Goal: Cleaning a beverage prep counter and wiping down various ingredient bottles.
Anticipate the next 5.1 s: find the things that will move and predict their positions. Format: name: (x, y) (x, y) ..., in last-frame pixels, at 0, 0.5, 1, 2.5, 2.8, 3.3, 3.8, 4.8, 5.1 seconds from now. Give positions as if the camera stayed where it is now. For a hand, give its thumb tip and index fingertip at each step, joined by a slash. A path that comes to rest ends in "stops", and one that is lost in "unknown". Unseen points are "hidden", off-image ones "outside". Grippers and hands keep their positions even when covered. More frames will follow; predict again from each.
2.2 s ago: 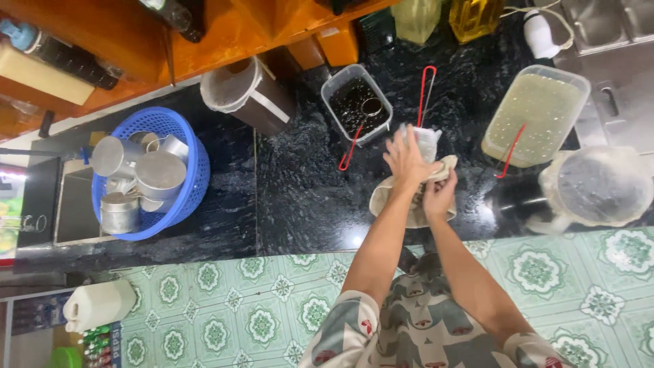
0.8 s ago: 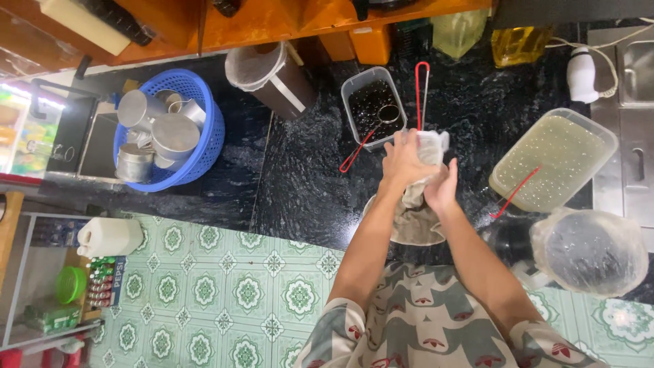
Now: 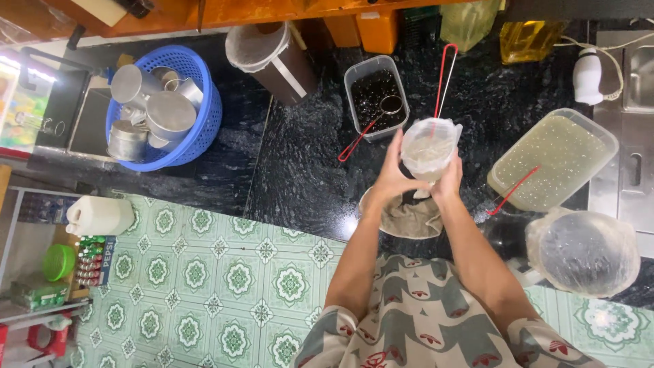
small white plastic jug with red-handled ladle: (429, 149) (419, 154) (414, 159) (428, 113) (439, 34) stops
beige wiping cloth: (423, 191) (432, 183) (415, 190) (448, 154) (442, 144) (435, 152) (492, 83) (528, 71) (489, 97)
amber syrup bottle with white pump: (529, 41) (529, 41) (529, 41) (529, 41) (529, 41) hidden hidden hidden (515, 31)
left hand: (430, 186)/(402, 128) (428, 172)/(393, 134) (407, 186)/(397, 135) (439, 128)/(407, 116) (445, 125)/(436, 103) (465, 103)/(467, 100) (517, 28)/(509, 24) (536, 27)/outside (500, 64)/(487, 40)
right hand: (455, 148)/(444, 139) (469, 153)/(437, 138) (439, 155)/(422, 143) (453, 142)/(457, 147) (453, 128)/(455, 132) (472, 103)/(476, 114) (533, 36)/(553, 42) (530, 33)/(547, 22) (503, 54)/(533, 48)

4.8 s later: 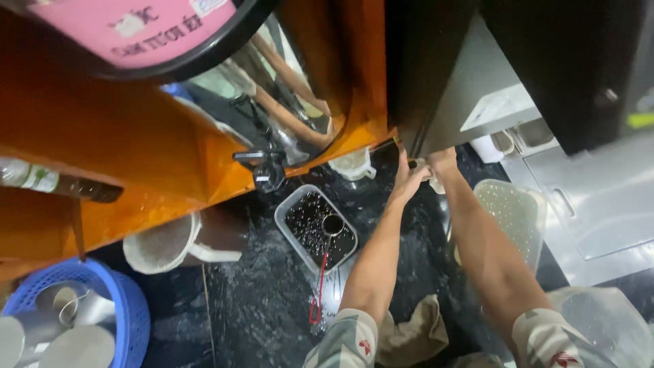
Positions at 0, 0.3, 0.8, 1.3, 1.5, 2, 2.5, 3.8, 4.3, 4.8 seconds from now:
beige wiping cloth: (435, 182) (419, 221) (411, 282) (411, 318) (420, 300) (413, 295) (412, 284) (404, 289) (391, 290) (374, 303)
amber syrup bottle with white pump: hidden (411, 165) (409, 243) (388, 297) (395, 298) (397, 296) (401, 307) (388, 305) (384, 314) (374, 330)
left hand: (428, 169)/(402, 138) (416, 200)/(393, 176) (404, 271)/(387, 255) (406, 302)/(358, 287) (404, 298)/(365, 279) (417, 302)/(382, 281) (414, 312)/(384, 286) (397, 319)/(352, 296) (412, 322)/(355, 313) (383, 355)/(351, 317)
right hand: (421, 154)/(428, 139) (412, 185)/(432, 172) (418, 263)/(431, 252) (410, 310)/(405, 300) (432, 293)/(431, 289) (415, 300)/(414, 273) (423, 287)/(413, 266) (403, 275)/(394, 269) (395, 287)/(383, 287) (371, 298)/(362, 295)

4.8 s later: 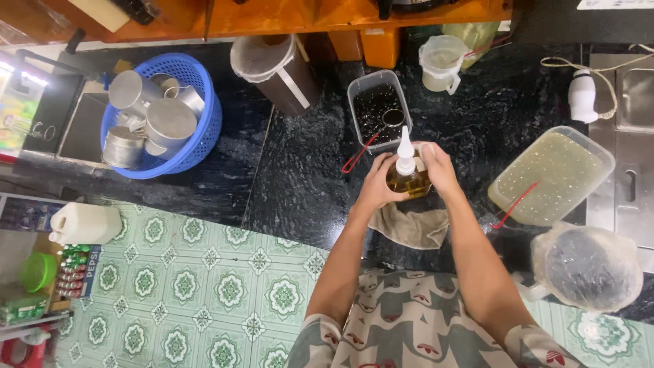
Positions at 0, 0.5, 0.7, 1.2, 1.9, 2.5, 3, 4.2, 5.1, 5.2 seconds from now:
beige wiping cloth: (420, 155) (433, 165) (434, 160) (431, 176) (420, 187) (427, 173) (423, 174) (444, 180) (435, 182) (434, 183)
amber syrup bottle with white pump: (409, 177) (415, 181) (409, 190) (413, 186) (393, 193) (398, 192) (396, 190) (406, 187) (407, 183) (409, 180)
left hand: (408, 196)/(395, 154) (418, 195)/(411, 154) (421, 180)/(398, 156) (422, 172)/(404, 150) (380, 190)/(371, 170) (369, 183)/(366, 168) (367, 174)/(366, 163) (389, 174)/(383, 161) (397, 166)/(388, 155) (400, 164)/(392, 152)
right hand: (422, 147)/(412, 146) (439, 149)/(428, 151) (417, 163)/(410, 158) (436, 158)/(423, 158) (444, 171)/(407, 175) (436, 171)/(417, 170) (429, 171)/(409, 174) (439, 172)/(439, 177) (424, 178)/(435, 172) (420, 187)/(436, 170)

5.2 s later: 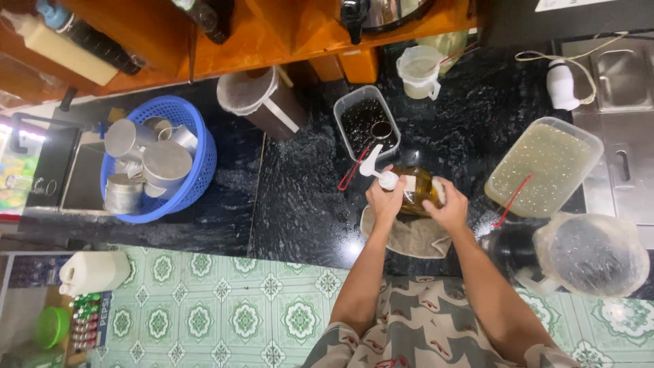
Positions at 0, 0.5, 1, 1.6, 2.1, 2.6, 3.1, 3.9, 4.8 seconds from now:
beige wiping cloth: (438, 191) (449, 184) (456, 180) (463, 174) (448, 169) (462, 147) (485, 111) (486, 50) hidden
amber syrup bottle with white pump: (413, 191) (436, 164) (454, 148) (457, 138) (451, 113) (480, 76) (485, 33) hidden hidden
left hand: (402, 177)/(392, 166) (429, 157)/(413, 145) (449, 149)/(430, 133) (459, 160)/(430, 141) (444, 143)/(420, 124) (468, 114)/(452, 97) (480, 92)/(456, 91) (485, 30)/(463, 30) (490, 40)/(480, 39)
right hand: (425, 196)/(438, 177) (425, 194)/(452, 170) (435, 182)/(460, 166) (436, 182)/(473, 150) (428, 174)/(450, 156) (452, 140)/(469, 132) (479, 100)/(491, 100) (479, 46)/(497, 37) (482, 52)/(485, 44)

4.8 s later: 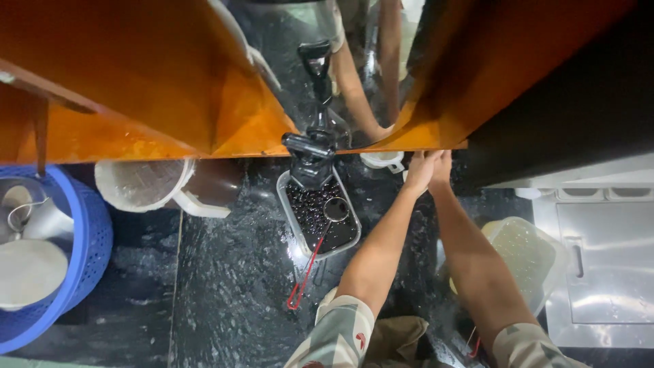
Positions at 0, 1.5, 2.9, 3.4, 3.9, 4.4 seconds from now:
beige wiping cloth: hidden (378, 288) (348, 258) (346, 278) (350, 290) (359, 287)
clear tub of black pearls with red-handled scoop: (319, 212) (319, 212) (314, 233) (307, 237) (315, 237) (324, 250)
left hand: (440, 148)/(428, 136) (330, 264)/(302, 276) (308, 313)/(281, 293) (315, 280)/(304, 279) (304, 288)/(298, 278) (305, 299)/(303, 285)
right hand: (430, 146)/(433, 135) (383, 287)/(387, 275) (364, 231)/(344, 222) (360, 262)/(363, 247) (364, 263)/(348, 248) (388, 266)/(354, 257)

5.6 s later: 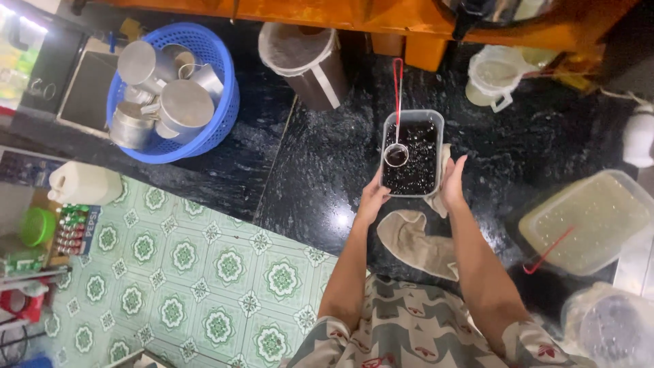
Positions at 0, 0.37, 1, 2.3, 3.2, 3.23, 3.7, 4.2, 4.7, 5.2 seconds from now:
beige wiping cloth: (441, 184) (442, 160) (435, 189) hidden (410, 221) (409, 222) (448, 215) (461, 214) (479, 210) (495, 202)
clear tub of black pearls with red-handled scoop: (412, 153) (408, 158) (408, 150) (417, 170) (411, 162) (410, 163) (424, 160) (457, 171) (509, 151) (538, 129)
left hand: (388, 189)/(382, 165) (381, 190)/(377, 168) (396, 185)/(385, 176) (391, 214)/(386, 181) (390, 203)/(387, 173) (390, 202)/(387, 173) (400, 197)/(402, 174) (418, 196)/(422, 171) (469, 164)/(468, 160) (498, 157)/(485, 149)
right hand: (468, 156)/(439, 149) (461, 137)/(438, 134) (459, 177)/(435, 172) (460, 146)/(431, 136) (439, 182)/(404, 180) (438, 181)/(404, 182) (459, 192)/(453, 196) (494, 205)/(478, 198) (471, 200)/(489, 204) (494, 196)/(508, 199)

